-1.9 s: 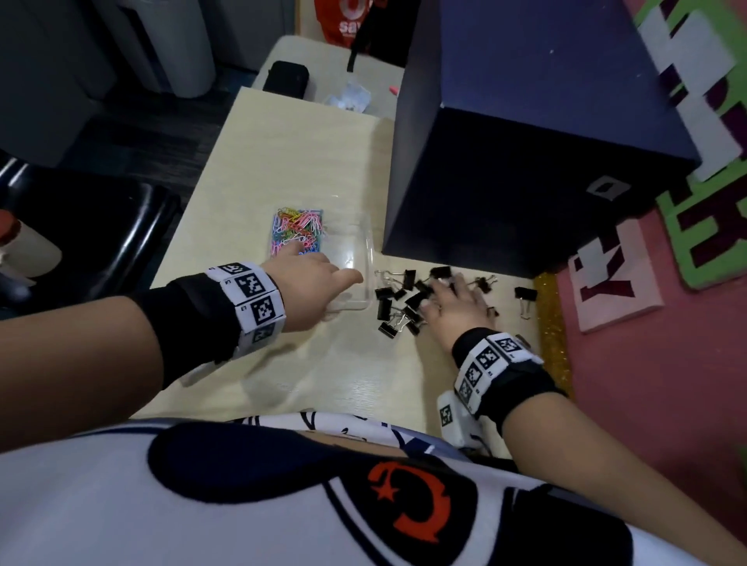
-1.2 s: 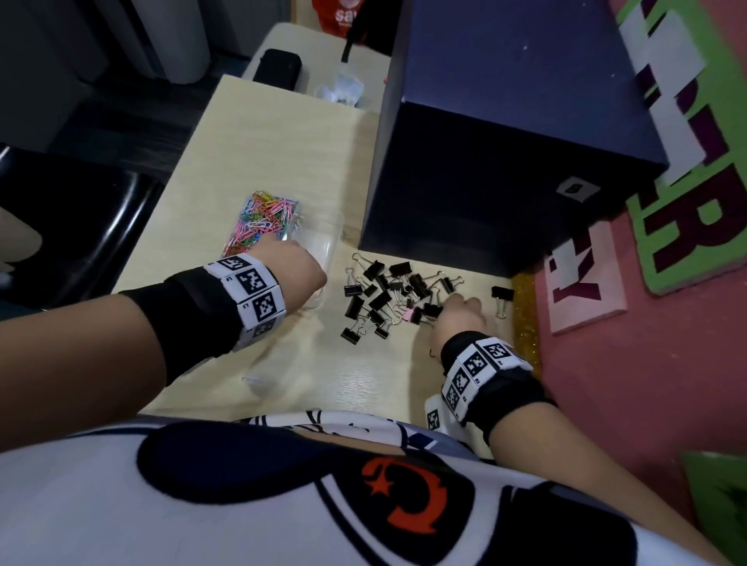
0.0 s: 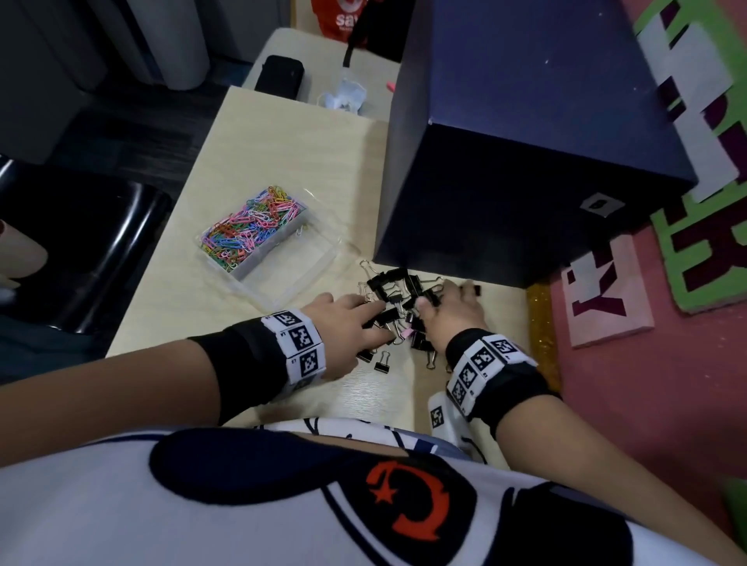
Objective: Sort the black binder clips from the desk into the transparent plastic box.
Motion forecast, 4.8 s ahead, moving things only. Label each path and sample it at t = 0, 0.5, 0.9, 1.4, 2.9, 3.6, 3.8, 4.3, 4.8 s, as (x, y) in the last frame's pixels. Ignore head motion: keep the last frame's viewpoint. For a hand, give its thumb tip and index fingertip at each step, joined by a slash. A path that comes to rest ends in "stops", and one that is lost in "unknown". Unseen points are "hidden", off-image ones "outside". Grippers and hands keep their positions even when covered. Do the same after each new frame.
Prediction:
transparent plastic box with colored paper clips: (271, 247) (271, 247) (271, 247) (267, 240) (287, 284) stops
left hand: (356, 350)/(392, 324) (309, 334)/(343, 313) (335, 315)/(343, 286) (283, 283)/(283, 278) (277, 279)/(298, 270) (273, 282)/(290, 276) (274, 281)/(289, 276) (271, 283)/(289, 286) (271, 275)/(281, 275)
right hand: (422, 295)/(450, 279) (388, 324)/(387, 298) (399, 309)/(394, 295) (378, 299)/(388, 286) (331, 294)/(319, 265) (326, 302)/(319, 268) (325, 303)/(310, 273) (320, 303)/(327, 267) (320, 303)/(328, 279)

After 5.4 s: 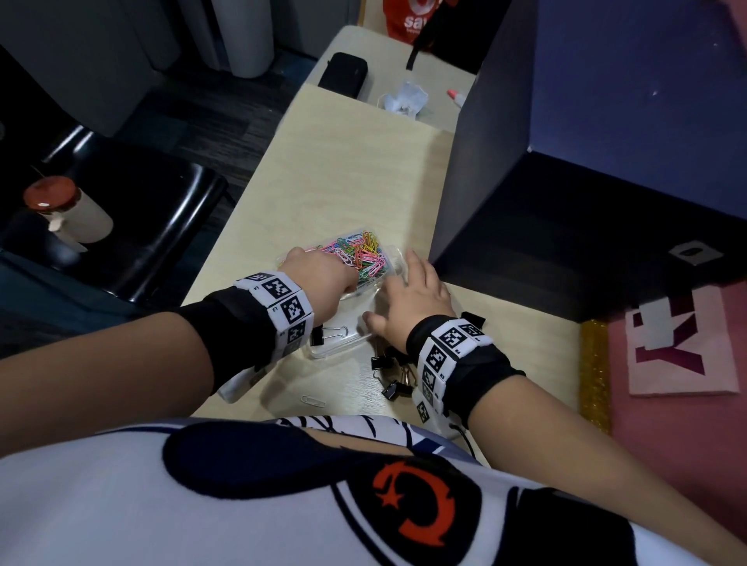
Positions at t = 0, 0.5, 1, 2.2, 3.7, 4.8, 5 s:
transparent plastic box with colored paper clips: (341, 292) (341, 291) (345, 290) (338, 274) stops
left hand: (333, 284)/(349, 287) (326, 280)/(335, 285) (366, 295)/(367, 286) (388, 328)/(394, 310) (369, 348)/(386, 343) (367, 341)/(385, 329) (376, 374)/(410, 350)
right hand: (364, 314)/(383, 276) (366, 317)/(380, 287) (425, 298)/(432, 287) (451, 329)/(450, 318) (438, 334)/(438, 308) (427, 332)/(453, 304) (437, 396)/(468, 345)

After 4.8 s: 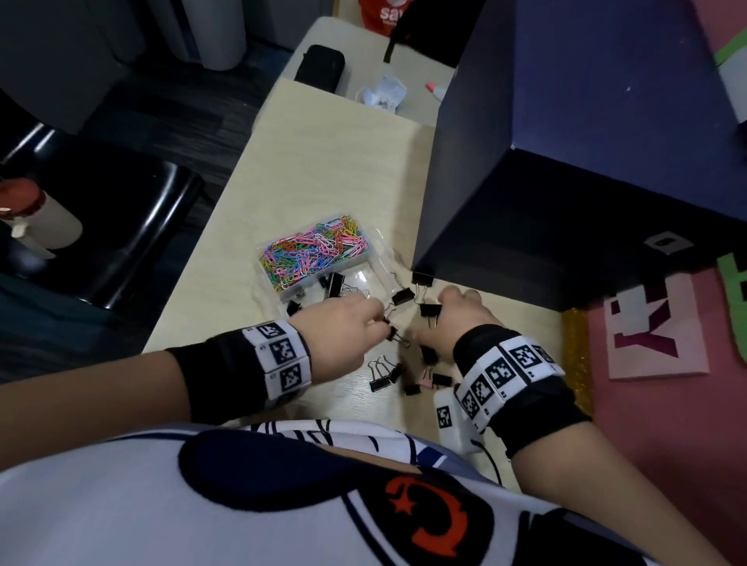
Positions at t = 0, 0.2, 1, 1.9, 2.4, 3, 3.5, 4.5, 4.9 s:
black binder clip: (403, 296) (403, 296) (403, 296) (403, 296) (403, 296) (403, 296) (403, 296) (406, 294) (373, 281)
black binder clip: (379, 383) (379, 383) (379, 383) (379, 383) (371, 400) (351, 319) hidden hidden hidden
black binder clip: (430, 310) (430, 310) (430, 310) (423, 321) (416, 341) stops
black binder clip: (396, 372) (396, 374) (380, 338) (360, 301) (346, 292) hidden hidden hidden hidden
left hand: (357, 340)/(374, 327) (367, 372)/(399, 346) (351, 357)/(376, 349) (362, 308)/(357, 288) (356, 396)/(374, 377) (341, 312)/(353, 298) (372, 354)/(397, 339) (371, 343)/(381, 333) (358, 344)/(372, 331)
right hand: (415, 328)/(440, 299) (428, 390)/(456, 339) (434, 331)/(424, 324) (380, 358)/(392, 310) (429, 340)/(415, 328) (399, 294)/(386, 284) (488, 359)/(496, 345) (409, 294)/(409, 281) (390, 338)/(396, 287)

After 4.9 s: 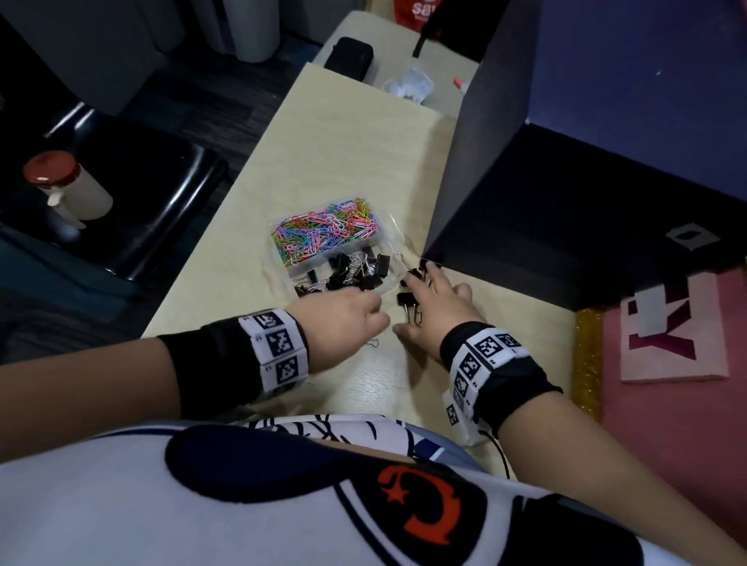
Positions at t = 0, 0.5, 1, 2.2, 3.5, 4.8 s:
transparent plastic box with colored paper clips: (334, 252) (334, 252) (334, 252) (334, 252) (334, 252) (341, 275)
black binder clip: (420, 270) (425, 312) (382, 262) hidden hidden hidden
black binder clip: (406, 299) (406, 299) (406, 299) (414, 262) hidden hidden
left hand: (361, 324)/(376, 313) (359, 329)/(368, 328) (364, 273)/(358, 270) (363, 293)/(367, 279) (374, 326)/(382, 311) (282, 242)/(286, 233)
right hand: (395, 322)/(404, 272) (436, 318)/(423, 299) (409, 258)/(408, 236) (409, 276)/(396, 259) (428, 305)/(433, 303) (355, 355)/(354, 354)

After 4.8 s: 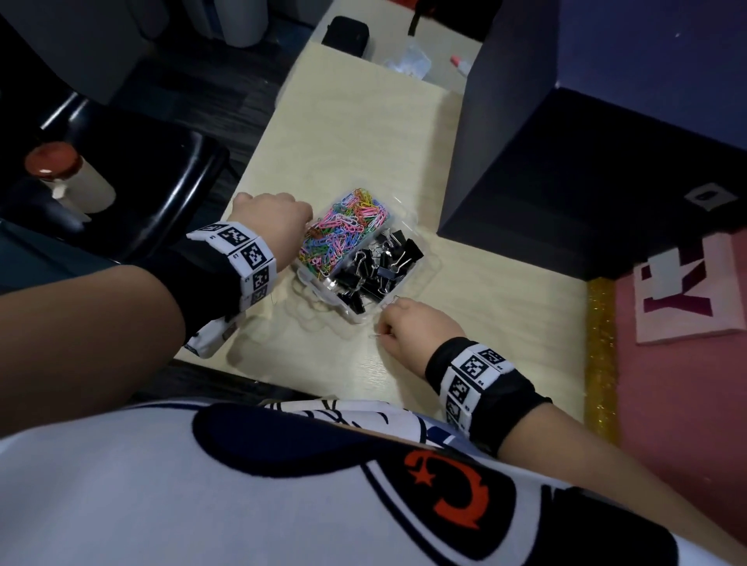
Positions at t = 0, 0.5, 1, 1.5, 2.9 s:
transparent plastic box with colored paper clips: (361, 253) (374, 267) (375, 255) (373, 249) (397, 296)
small pink binder clip: hidden hidden (425, 315) (458, 303) (403, 310)
left hand: (302, 222)/(304, 213) (329, 250)/(324, 247) (318, 236)/(325, 224) (315, 241)/(319, 226) (353, 273)/(338, 283)
right hand: (380, 330)/(378, 330) (392, 252)/(384, 249) (410, 326)/(420, 299) (451, 300)/(450, 304) (445, 319)/(455, 325)

